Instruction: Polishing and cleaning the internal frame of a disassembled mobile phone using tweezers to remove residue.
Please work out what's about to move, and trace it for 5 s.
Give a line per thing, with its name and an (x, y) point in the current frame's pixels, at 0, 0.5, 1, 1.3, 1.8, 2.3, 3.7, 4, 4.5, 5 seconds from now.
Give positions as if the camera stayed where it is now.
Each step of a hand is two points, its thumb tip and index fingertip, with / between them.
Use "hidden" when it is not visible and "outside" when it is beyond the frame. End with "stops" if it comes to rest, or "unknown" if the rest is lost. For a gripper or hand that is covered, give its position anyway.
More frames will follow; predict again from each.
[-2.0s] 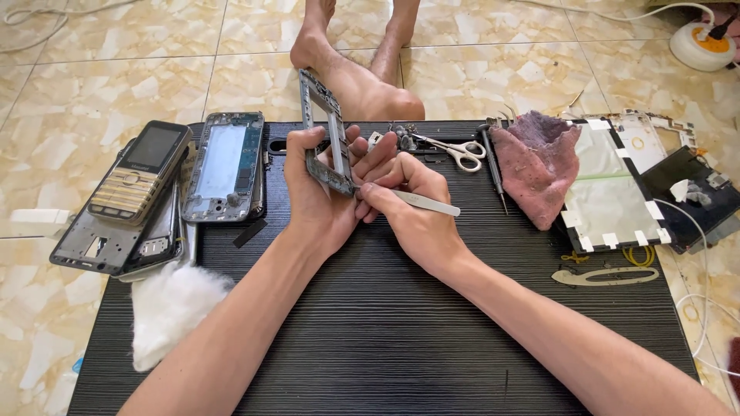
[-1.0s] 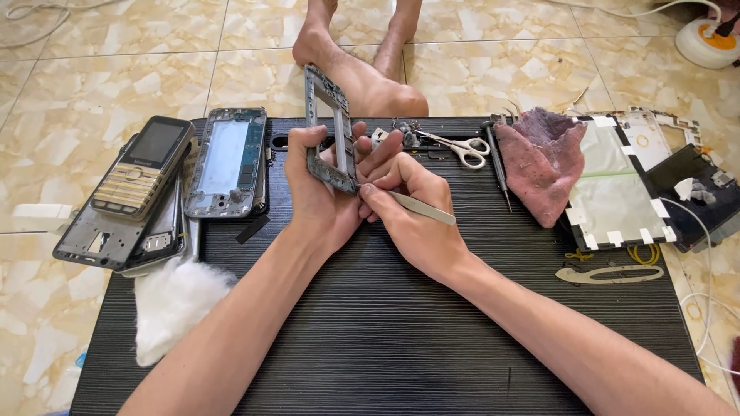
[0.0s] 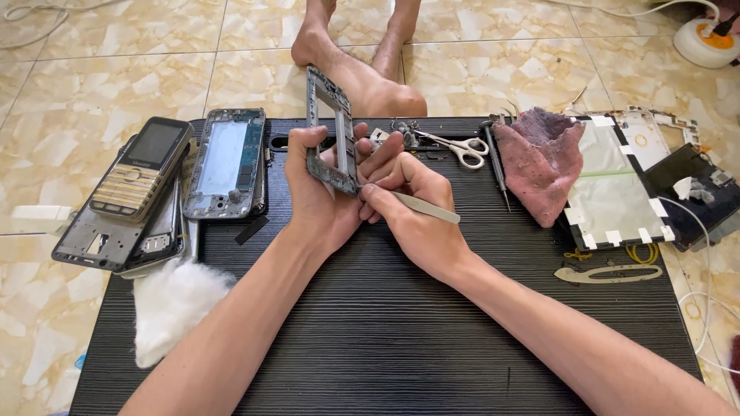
left hand: (319, 125)/(361, 123) (324, 131)/(364, 125) (321, 125)/(362, 121) (324, 129)/(363, 124) (329, 131)/(362, 125) (327, 130)/(359, 121) (331, 131)/(368, 121) (331, 132)/(366, 121) (331, 136)/(361, 124) (335, 137)/(360, 127)

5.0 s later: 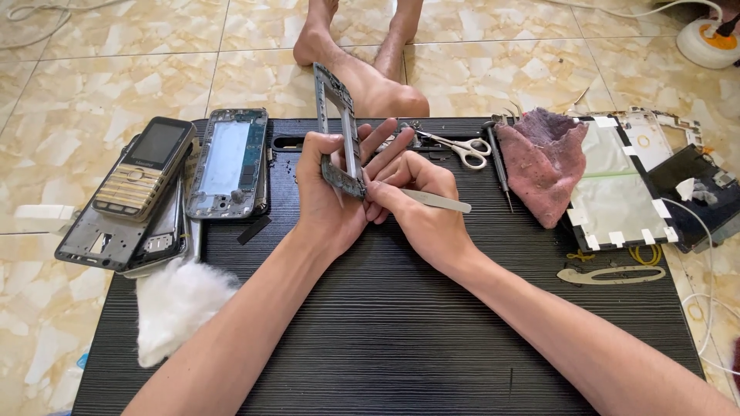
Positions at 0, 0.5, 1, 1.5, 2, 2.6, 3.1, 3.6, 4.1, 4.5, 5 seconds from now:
flat metal tweezers: (424, 198) (425, 197) (427, 197) (431, 197) (428, 192) (432, 191) (434, 189) (433, 194) (442, 190) (431, 192) (431, 191)
right hand: (374, 183)/(382, 196) (373, 182)/(381, 197) (375, 183)/(384, 196) (380, 175)/(390, 192) (375, 181)/(385, 194) (376, 183)/(387, 195) (377, 183)/(389, 194) (376, 182)/(388, 197) (389, 171)/(402, 190) (375, 179)/(385, 192) (374, 180)/(387, 193)

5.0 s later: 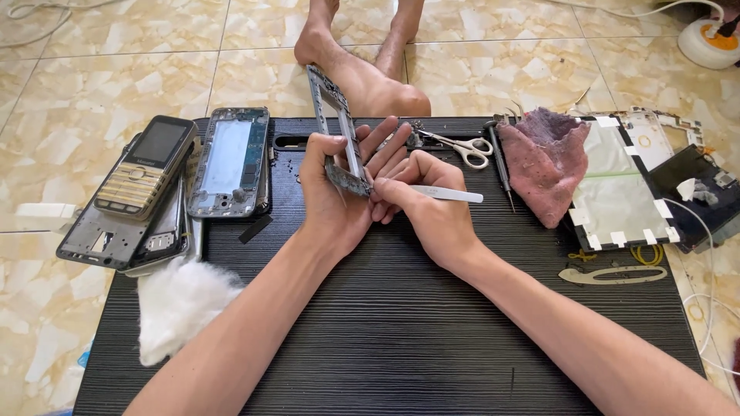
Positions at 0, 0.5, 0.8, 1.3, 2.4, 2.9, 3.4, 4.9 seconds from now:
flat metal tweezers: (434, 192) (436, 193) (416, 208) (413, 203) (412, 203) (417, 192) (411, 204) (417, 197)
right hand: (376, 181)/(390, 194) (380, 179)/(393, 189) (368, 200)/(383, 189) (374, 192)/(384, 193) (375, 183)/(383, 191) (377, 179)/(387, 187) (371, 186)/(381, 193) (374, 180)/(386, 194)

